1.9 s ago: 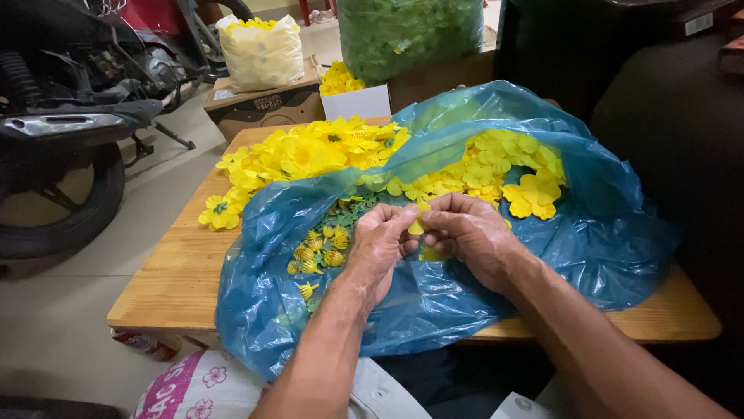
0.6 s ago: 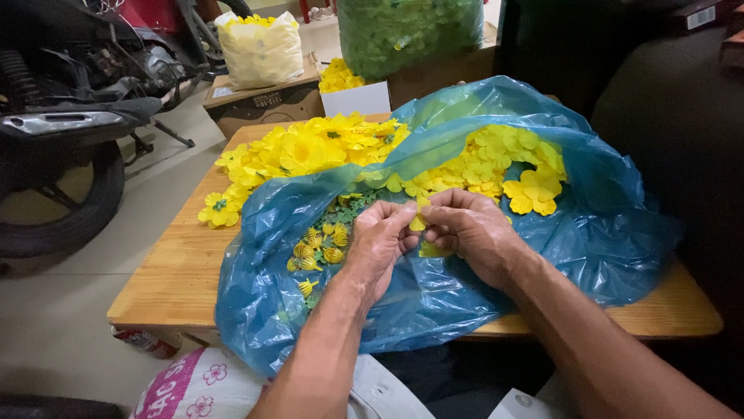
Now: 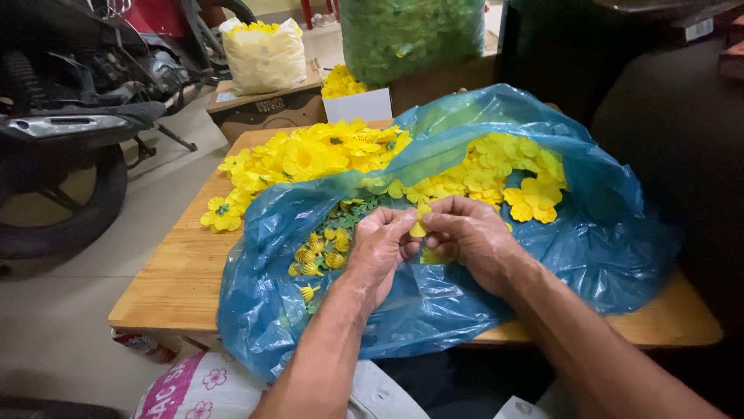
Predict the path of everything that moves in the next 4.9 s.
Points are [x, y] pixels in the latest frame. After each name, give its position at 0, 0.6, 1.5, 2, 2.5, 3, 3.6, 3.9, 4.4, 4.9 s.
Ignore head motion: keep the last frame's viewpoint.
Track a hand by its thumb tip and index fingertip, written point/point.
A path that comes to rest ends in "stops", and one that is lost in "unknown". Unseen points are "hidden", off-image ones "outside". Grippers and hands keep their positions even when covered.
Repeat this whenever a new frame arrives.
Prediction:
yellow fabric petal layer: hidden hidden hidden hidden hidden [477, 213] [447, 201] [435, 212] [435, 215] [434, 219]
left hand: [418, 208]/[410, 220] [396, 201]/[392, 214] [402, 204]/[396, 216] [405, 206]/[398, 217] [403, 206]/[397, 215] [403, 206]/[397, 215] [426, 207]/[418, 217] [424, 213]/[418, 219] [416, 218]/[417, 220] [417, 225]/[421, 222]
right hand: [422, 225]/[426, 215] [419, 207]/[422, 209] [500, 176]/[513, 179] [492, 177]/[518, 175] [500, 198]/[514, 191] [483, 201]/[515, 175] [455, 221]/[461, 204] [431, 214]/[439, 212] stops

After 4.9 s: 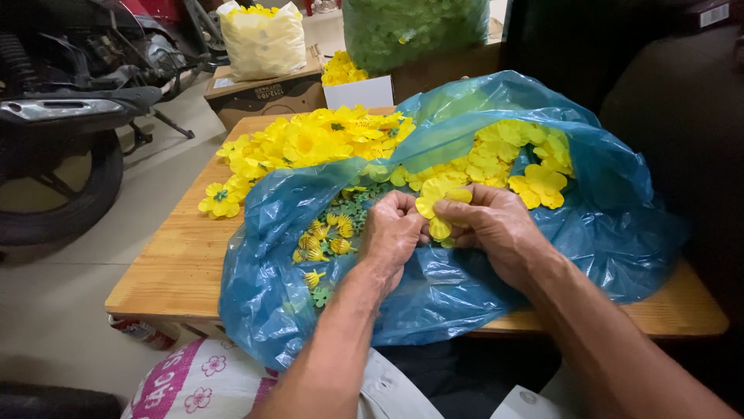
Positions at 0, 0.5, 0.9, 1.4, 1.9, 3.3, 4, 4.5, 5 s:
left hand: [422, 212]/[426, 209] [423, 211]/[426, 211] [426, 208]/[426, 210] [429, 203]/[426, 204] [439, 181]/[424, 207] [431, 193]/[423, 208] [424, 194]/[418, 207] [421, 192]/[414, 206] [421, 188]/[413, 203]
right hand: [437, 204]/[443, 203] [434, 209]/[437, 204] [435, 210]/[438, 205] [433, 207]/[438, 206] [435, 205]/[442, 203] [451, 196]/[445, 206] [449, 192]/[438, 208] [445, 193]/[437, 212] [443, 196]/[440, 212]

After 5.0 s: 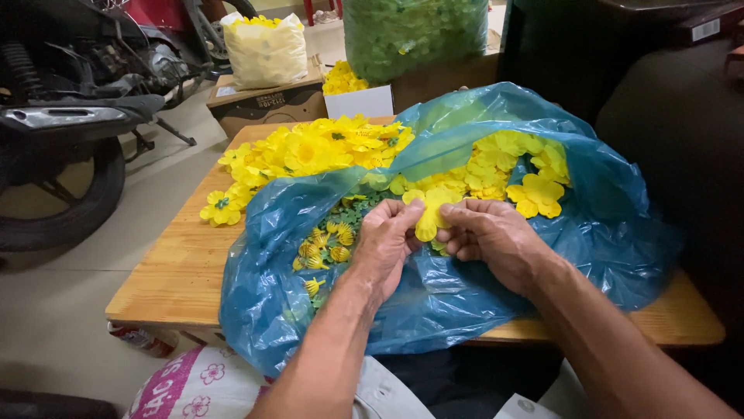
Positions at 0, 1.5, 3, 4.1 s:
small yellow artificial flower: hidden [413, 202] [369, 194] [389, 203]
yellow fabric petal layer: [431, 213] [418, 202] hidden hidden
left hand: [421, 197]/[413, 211] [406, 196]/[399, 207] [365, 188]/[361, 199] [382, 192]/[375, 203]
right hand: [442, 205]/[440, 221] [471, 178]/[471, 171] [360, 230]/[380, 214] [391, 172]/[397, 180]

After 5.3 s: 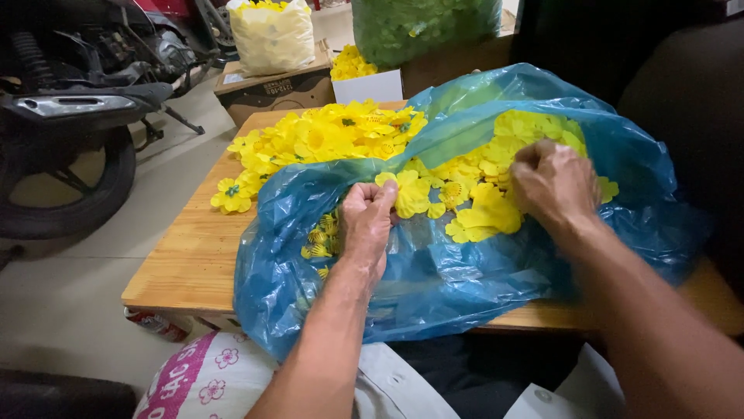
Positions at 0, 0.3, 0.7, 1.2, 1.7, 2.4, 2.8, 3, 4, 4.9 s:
small yellow artificial flower: [406, 193] [408, 194] [412, 193] [413, 195] [427, 193] hidden hidden hidden hidden hidden
yellow fabric petal layer: hidden [519, 132] [524, 130] [512, 156] [452, 188] [447, 190] [446, 190] stops
left hand: [398, 179]/[390, 191] [397, 182]/[390, 192] [398, 182]/[395, 194] [400, 182]/[396, 196] [428, 188]/[423, 200] [420, 204]/[424, 207] stops
right hand: [521, 168]/[515, 163] [520, 147]/[532, 143] [525, 131]/[542, 122] [517, 154]/[530, 158] [442, 198]/[449, 192] [442, 194]/[444, 192] [442, 195]/[445, 195] [443, 196]/[446, 196] [442, 195]/[443, 195] [441, 202]/[442, 197]

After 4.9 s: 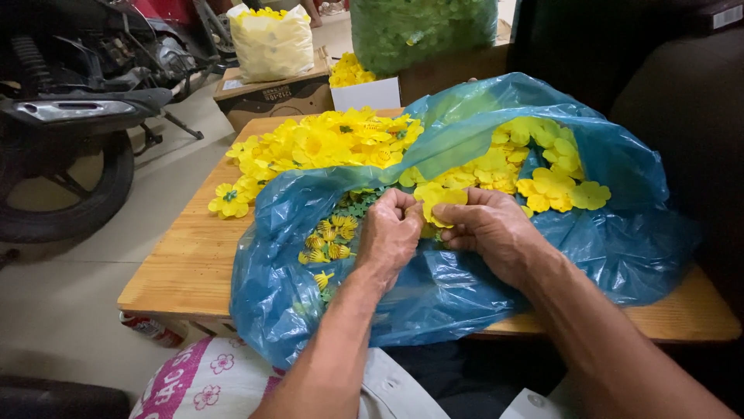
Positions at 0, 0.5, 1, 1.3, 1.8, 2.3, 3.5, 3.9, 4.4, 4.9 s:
left hand: [418, 206]/[423, 213] [416, 211]/[423, 214] [416, 208]/[424, 212] [418, 204]/[422, 212] [419, 201]/[420, 211] [418, 202]/[421, 212] [433, 195]/[423, 219] [441, 196]/[426, 214] stops

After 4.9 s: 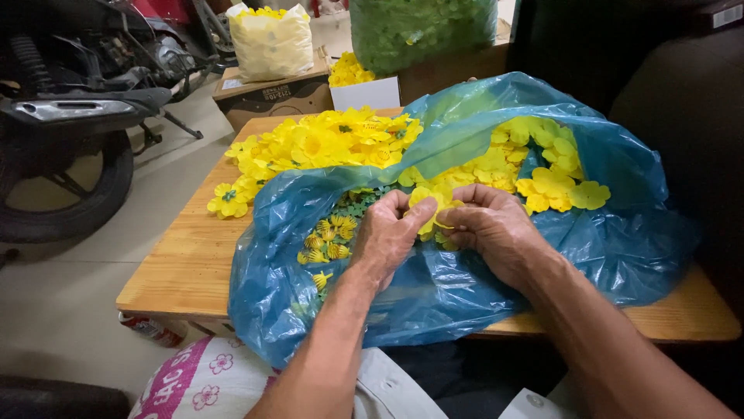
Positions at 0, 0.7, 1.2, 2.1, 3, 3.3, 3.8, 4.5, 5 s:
left hand: [439, 199]/[424, 217] [436, 207]/[418, 225] [437, 203]/[419, 222] [411, 172]/[420, 196] [439, 206]/[425, 219] [438, 210]/[428, 221] [432, 214]/[422, 224] [439, 210]/[429, 221] [436, 206]/[424, 218]

